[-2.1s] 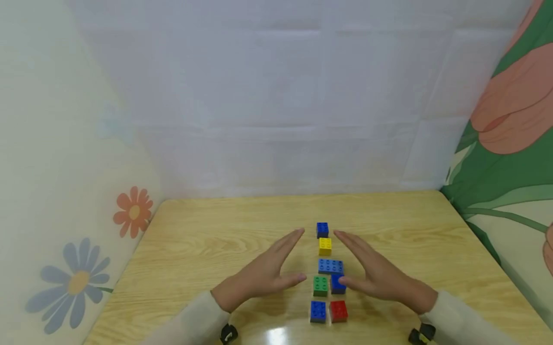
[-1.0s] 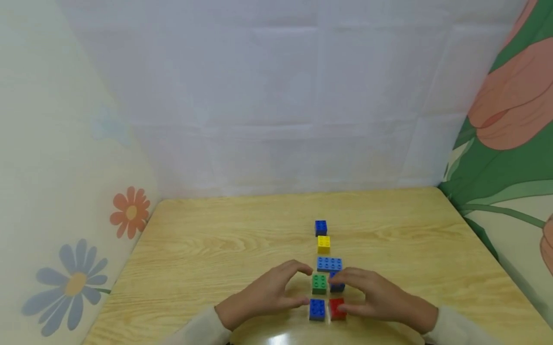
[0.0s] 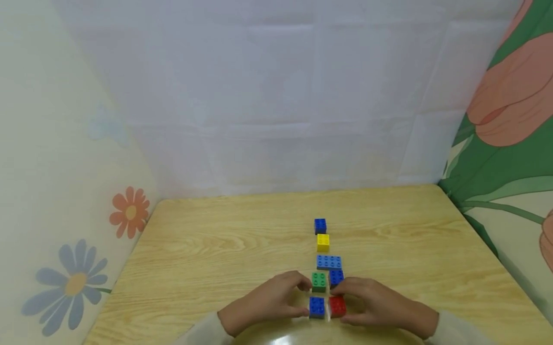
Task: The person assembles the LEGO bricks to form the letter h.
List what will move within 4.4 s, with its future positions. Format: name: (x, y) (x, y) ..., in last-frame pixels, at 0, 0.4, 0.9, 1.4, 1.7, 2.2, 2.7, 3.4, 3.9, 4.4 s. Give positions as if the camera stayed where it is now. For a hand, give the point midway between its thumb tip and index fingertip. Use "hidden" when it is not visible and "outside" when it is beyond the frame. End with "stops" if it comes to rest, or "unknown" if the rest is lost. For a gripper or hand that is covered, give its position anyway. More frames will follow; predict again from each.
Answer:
red square brick: (337, 306) (337, 306) (336, 308) (336, 310) (336, 313) (333, 315) (329, 311) (321, 299) stops
right hand: (316, 304) (315, 303) (314, 304) (314, 305) (314, 307) (313, 311) (309, 306) (301, 295) stops

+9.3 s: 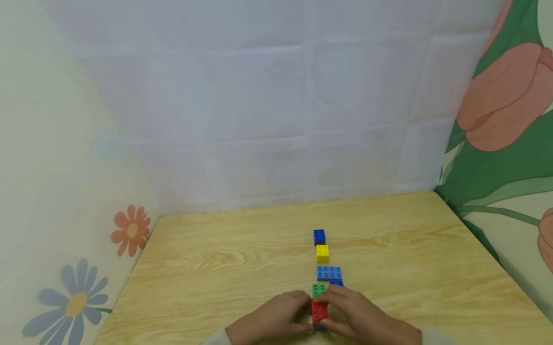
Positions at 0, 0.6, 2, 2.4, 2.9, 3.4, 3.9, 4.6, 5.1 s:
red square brick: (320, 312) (319, 312) (300, 302) (294, 297) (285, 289) (277, 283) stops
blue square brick: (319, 328) (319, 328) (302, 315) (296, 311) (288, 303) (280, 298) stops
blue square brick: (336, 283) (336, 283) (336, 283) (336, 283) (336, 283) (336, 283) (335, 292) stops
left hand: (297, 317) (296, 317) (280, 306) (274, 301) (265, 294) (257, 290) (256, 289) (258, 283) (259, 271)
right hand: (298, 310) (298, 308) (312, 287) (316, 284) stops

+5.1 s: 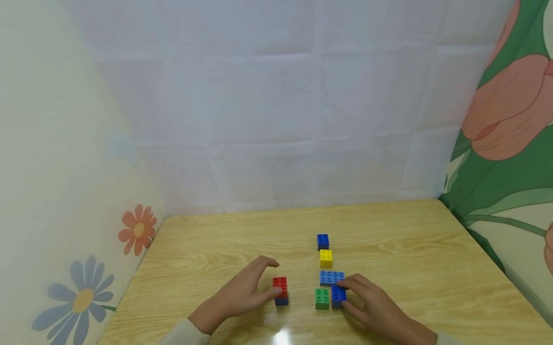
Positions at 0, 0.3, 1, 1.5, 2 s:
blue square brick: (339, 296) (339, 296) (337, 294) (338, 293) (342, 285)
left hand: (263, 273) (264, 266) (283, 262) (295, 270) (302, 279)
right hand: (320, 291) (320, 291) (318, 291) (320, 289) (324, 280)

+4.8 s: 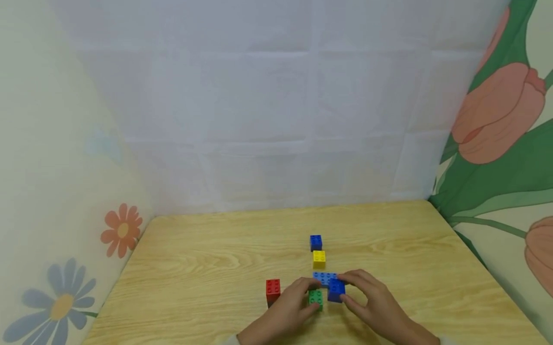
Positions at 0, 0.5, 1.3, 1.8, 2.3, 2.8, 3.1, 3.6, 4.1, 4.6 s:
blue square brick: (336, 290) (335, 291) (329, 288) (326, 285) (320, 286) (318, 292) stops
right hand: (318, 284) (317, 284) (311, 280) (308, 279) (305, 280) (302, 287) (301, 289) (298, 290) stops

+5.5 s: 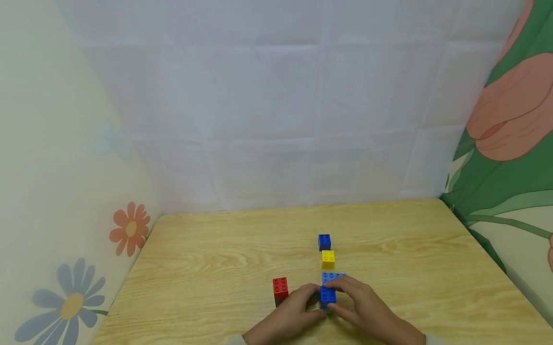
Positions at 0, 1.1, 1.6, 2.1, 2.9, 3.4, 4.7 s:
left hand: (310, 298) (310, 298) (309, 299) (310, 298) (309, 299) (313, 290) (297, 271)
right hand: (306, 293) (306, 292) (306, 292) (306, 293) (306, 294) (309, 288) (326, 270)

